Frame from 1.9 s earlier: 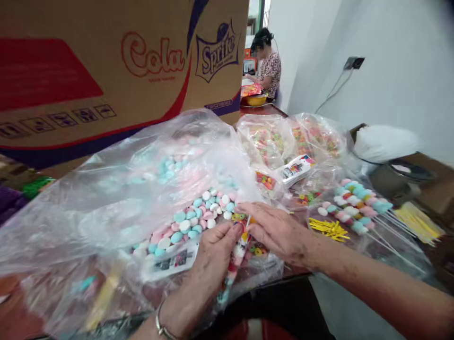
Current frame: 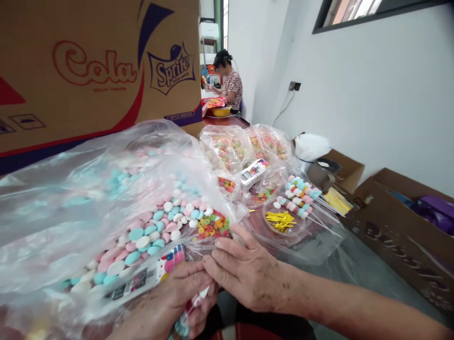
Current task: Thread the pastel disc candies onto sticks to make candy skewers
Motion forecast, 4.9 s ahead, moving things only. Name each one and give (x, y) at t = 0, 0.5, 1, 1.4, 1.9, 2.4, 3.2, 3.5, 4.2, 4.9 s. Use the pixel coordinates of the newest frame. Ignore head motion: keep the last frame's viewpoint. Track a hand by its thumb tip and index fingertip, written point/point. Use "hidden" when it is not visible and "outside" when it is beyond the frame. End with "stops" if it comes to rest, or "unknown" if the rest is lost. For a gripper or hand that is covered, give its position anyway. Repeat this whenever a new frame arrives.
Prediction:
wrapped candy skewer: (193, 308) (193, 279) (193, 256) (189, 256) (187, 258) (197, 267) (193, 273) (195, 270) (185, 254) (175, 238)
gold twist tie: hidden hidden hidden hidden hidden (252, 208) (202, 243) (203, 241) hidden hidden
left hand: (219, 271)/(213, 296) (234, 273)/(242, 278) (203, 240)/(198, 260) (196, 241)/(194, 258) (194, 241)/(193, 260) (207, 245)/(204, 259) (200, 240)/(197, 248) (204, 235)/(200, 247) (203, 253)/(211, 257) (156, 244)/(181, 265)
right hand: (223, 283)/(209, 267) (237, 267)/(246, 269) (280, 216)/(279, 220) (283, 208)/(281, 215) (282, 208)/(276, 210) (263, 206)/(259, 211) (211, 243)/(211, 256) (210, 245)/(209, 252) (211, 248)/(207, 249) (191, 249)/(187, 261)

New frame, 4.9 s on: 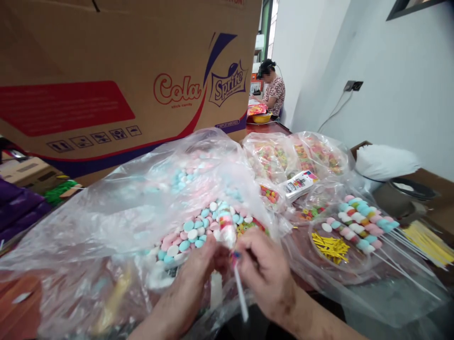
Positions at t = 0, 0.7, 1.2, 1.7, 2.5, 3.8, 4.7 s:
pastel candy skewer: hidden hidden hidden hidden hidden (348, 229) (276, 235)
printed clear candy wrapper: hidden (192, 268) (202, 265) (199, 267) (244, 259) (243, 241) (226, 252)
right hand: (241, 251)/(237, 262) (251, 265)/(244, 270) (252, 270)/(244, 273) (254, 267)/(245, 263) (254, 254)/(263, 269) (392, 256)/(389, 262) (327, 246)/(313, 237)

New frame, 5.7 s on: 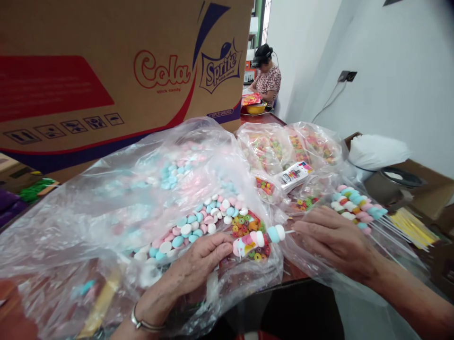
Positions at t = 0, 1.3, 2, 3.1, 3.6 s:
pastel candy skewer: (254, 241) (260, 269) (252, 272) (235, 282) (235, 267)
printed clear candy wrapper: (235, 248) (255, 276) (248, 279) (236, 282) (235, 268)
left hand: (233, 245)/(234, 260) (280, 283)/(264, 243) (269, 299)/(262, 282) (243, 233)/(247, 245) (236, 228)/(238, 243)
right hand: (306, 234)/(296, 231) (278, 245)/(282, 257) (275, 248)/(281, 255) (250, 237)/(237, 229) (238, 247)/(246, 248)

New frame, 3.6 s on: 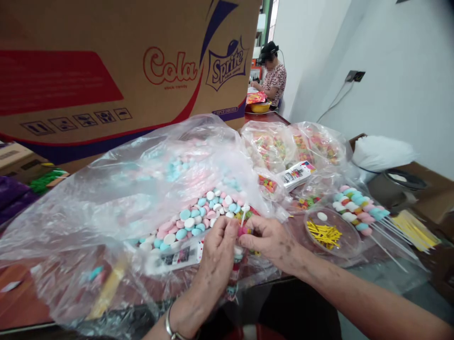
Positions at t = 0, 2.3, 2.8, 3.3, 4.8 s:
pastel candy skewer: (236, 260) hidden hidden (238, 248) hidden
printed clear candy wrapper: (236, 260) hidden hidden (238, 248) hidden
right hand: (239, 240)/(247, 242) (332, 225)/(323, 225) (338, 218)/(325, 219) (332, 212)/(326, 216) (260, 256)/(252, 255)

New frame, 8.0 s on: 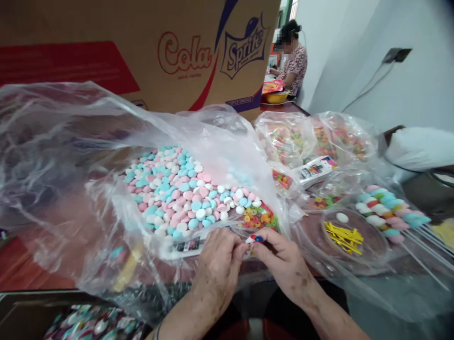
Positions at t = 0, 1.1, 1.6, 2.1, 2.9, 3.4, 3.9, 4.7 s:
pastel candy skewer: hidden (387, 213) (387, 213) (384, 215) (296, 228) (296, 236) (289, 235) (271, 236)
printed clear candy wrapper: (245, 245) (274, 242) hidden hidden (249, 234) (262, 242) (260, 241) (250, 243)
left hand: (240, 243)/(242, 248) (263, 244)/(262, 255) unknown
right hand: (254, 245)/(252, 250) (308, 237)/(307, 246) (443, 233)/(437, 238) outside/(449, 236) (361, 244)/(343, 231) (345, 236)/(332, 235) (336, 225)/(329, 235) (314, 220)/(315, 233)

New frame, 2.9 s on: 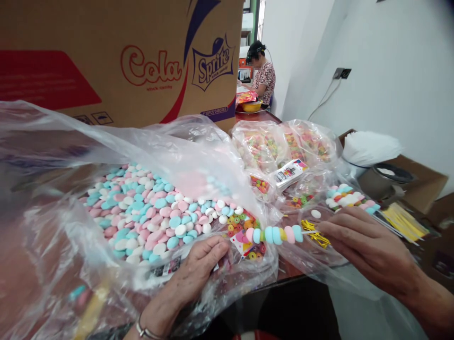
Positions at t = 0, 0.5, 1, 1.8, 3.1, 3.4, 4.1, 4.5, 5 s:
pastel candy skewer: (273, 235) (273, 244) (266, 243) (252, 246) (258, 284) (255, 287) (258, 312) (248, 303) (243, 284)
printed clear candy wrapper: (231, 247) (245, 253) (242, 253) (233, 257) (243, 301) (243, 310) (242, 334) (231, 325) (227, 293)
left hand: (229, 242)/(228, 265) (238, 248)/(232, 268) (240, 260)/(239, 271) (247, 265)/(247, 253) (274, 319)/(261, 286) (271, 307)/(260, 274) outside/(254, 314) outside/(246, 327) (245, 303)/(240, 283)
right hand: (330, 240)/(315, 230) (316, 235)/(306, 236) (308, 225)/(303, 236) (289, 224)/(292, 236) (284, 244)/(291, 257) (279, 252)/(289, 266) (284, 261)/(295, 279) (284, 256)/(287, 270) (276, 254)/(280, 264)

